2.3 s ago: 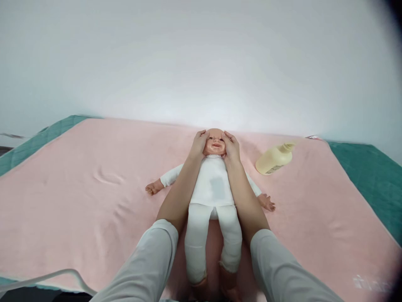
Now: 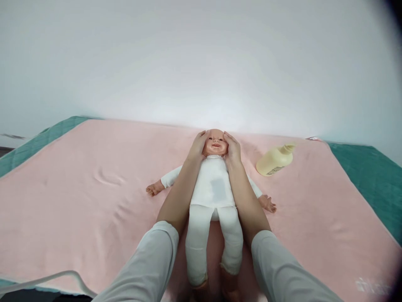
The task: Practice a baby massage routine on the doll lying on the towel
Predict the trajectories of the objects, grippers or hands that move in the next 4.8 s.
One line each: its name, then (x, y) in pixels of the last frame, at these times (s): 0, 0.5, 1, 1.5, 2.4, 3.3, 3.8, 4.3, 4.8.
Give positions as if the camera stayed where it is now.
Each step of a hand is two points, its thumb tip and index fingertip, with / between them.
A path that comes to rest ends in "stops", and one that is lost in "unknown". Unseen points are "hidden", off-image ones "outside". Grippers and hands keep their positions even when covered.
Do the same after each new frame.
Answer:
left hand: (209, 131)/(209, 131) (214, 136)/(207, 132) (211, 134)/(207, 131) (208, 134)/(207, 130) (210, 134)/(207, 131) (206, 134)/(205, 132) (208, 152)/(204, 143) unknown
right hand: (223, 135)/(224, 132) (220, 136)/(225, 134) (222, 135)/(224, 133) (223, 136)/(224, 132) (222, 135)/(224, 133) (227, 135)/(224, 132) (223, 145)/(225, 138) (216, 154)/(225, 138) (217, 151)/(225, 137)

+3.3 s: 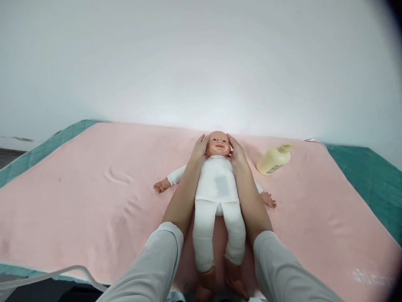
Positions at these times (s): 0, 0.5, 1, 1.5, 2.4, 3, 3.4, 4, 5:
left hand: (210, 136)/(208, 134) (212, 151)/(207, 144) unknown
right hand: (229, 136)/(226, 134) (226, 145)/(227, 139) (219, 153)/(227, 139) (220, 151)/(227, 139) (221, 152)/(229, 138) (221, 151)/(227, 138) (225, 150)/(228, 138) (221, 152)/(228, 138) (224, 150)/(228, 137)

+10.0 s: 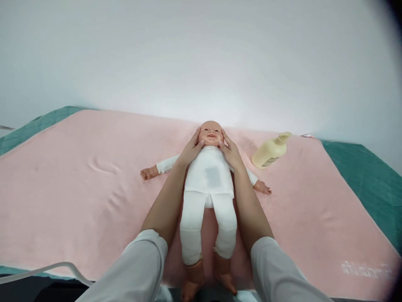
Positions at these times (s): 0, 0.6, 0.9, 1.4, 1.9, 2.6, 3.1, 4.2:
baby doll in white outfit: (209, 180) (209, 181) (210, 180) (209, 179) (210, 179) (210, 179) (209, 188) (209, 188)
left hand: (205, 139)/(200, 127) (212, 146)/(200, 128) (211, 143)/(200, 129) (208, 140)/(200, 127) (206, 139)/(200, 127) (207, 140)/(200, 127) (195, 133)/(201, 133) (282, 126)/(280, 137)
right hand: (218, 140)/(222, 129) (212, 144)/(221, 129) (212, 143)/(221, 129) (218, 139)/(221, 128) (218, 140)/(221, 127) (221, 137)/(222, 127) (246, 137)/(241, 131) (278, 129)/(272, 126)

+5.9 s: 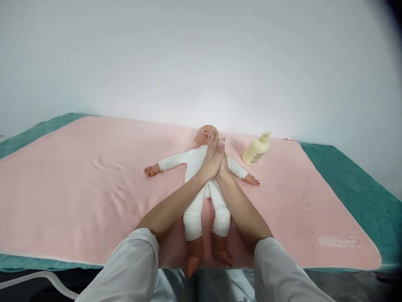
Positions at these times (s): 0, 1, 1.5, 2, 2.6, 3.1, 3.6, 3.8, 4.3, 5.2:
right hand: (213, 140)/(211, 129) (224, 143)/(210, 132) (208, 161)/(210, 144) (240, 140)/(221, 132) (209, 176)/(197, 170) (209, 168)/(205, 155) (219, 161)/(219, 154) (220, 161)/(218, 154) (219, 162)/(210, 157) (214, 164)/(210, 154)

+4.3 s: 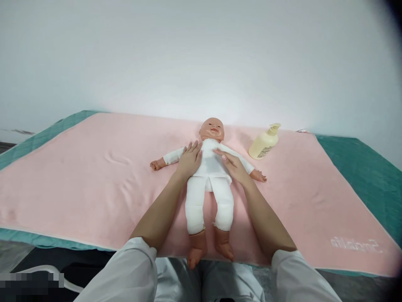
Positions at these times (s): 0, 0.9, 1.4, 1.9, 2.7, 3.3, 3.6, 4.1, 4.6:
left hand: (201, 152)/(202, 143) (200, 151)/(200, 144) (205, 150)/(209, 146) (214, 164)/(224, 165) (197, 152)/(198, 144) (199, 153)/(200, 144) (199, 153)/(200, 144) (214, 163)/(220, 168) (218, 172)/(224, 169)
right hand: (221, 156)/(212, 151) (217, 158)/(214, 148) (225, 156)/(225, 149) (225, 156)/(224, 150) (218, 162)/(211, 151) (214, 162)/(210, 151) (225, 157)/(223, 148) stops

